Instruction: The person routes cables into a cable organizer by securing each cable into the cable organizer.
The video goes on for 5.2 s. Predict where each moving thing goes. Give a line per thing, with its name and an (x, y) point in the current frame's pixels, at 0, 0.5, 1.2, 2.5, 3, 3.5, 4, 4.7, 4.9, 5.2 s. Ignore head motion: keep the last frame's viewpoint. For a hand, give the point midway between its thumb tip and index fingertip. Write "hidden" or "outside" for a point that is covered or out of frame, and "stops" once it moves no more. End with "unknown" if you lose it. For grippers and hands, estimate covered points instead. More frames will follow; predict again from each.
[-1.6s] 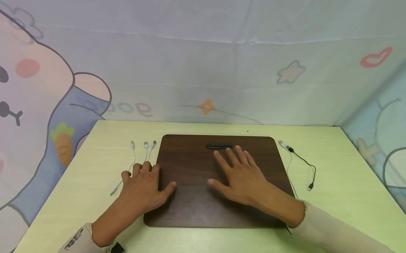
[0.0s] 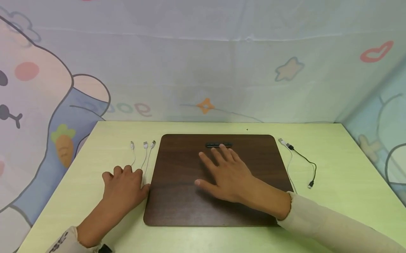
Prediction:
left hand: (146, 182) (143, 185) (139, 188) stops
right hand: (198, 164) (192, 168) (184, 169) (178, 169) (176, 162) (172, 155) (168, 151) (162, 150) (162, 148) (161, 144)

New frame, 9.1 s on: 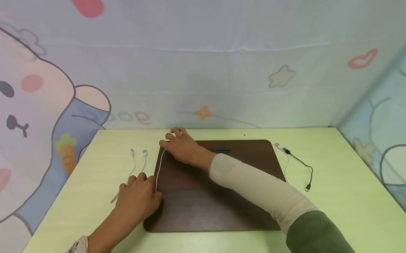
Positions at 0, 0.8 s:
white cable with slim plugs: (159, 167) (168, 167)
left hand: (156, 190) (164, 188)

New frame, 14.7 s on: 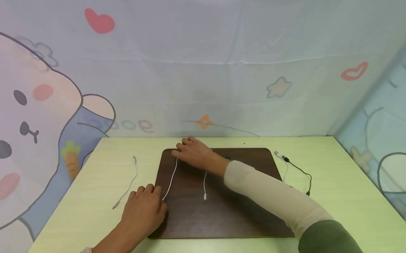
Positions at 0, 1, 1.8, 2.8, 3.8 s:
white cable with wide USB plug: (173, 176) (187, 175) (196, 173) (208, 173) (215, 173)
left hand: (161, 198) (177, 197) (188, 196) (202, 193) (214, 190)
right hand: (181, 151) (192, 151) (202, 148) (212, 148) (214, 147)

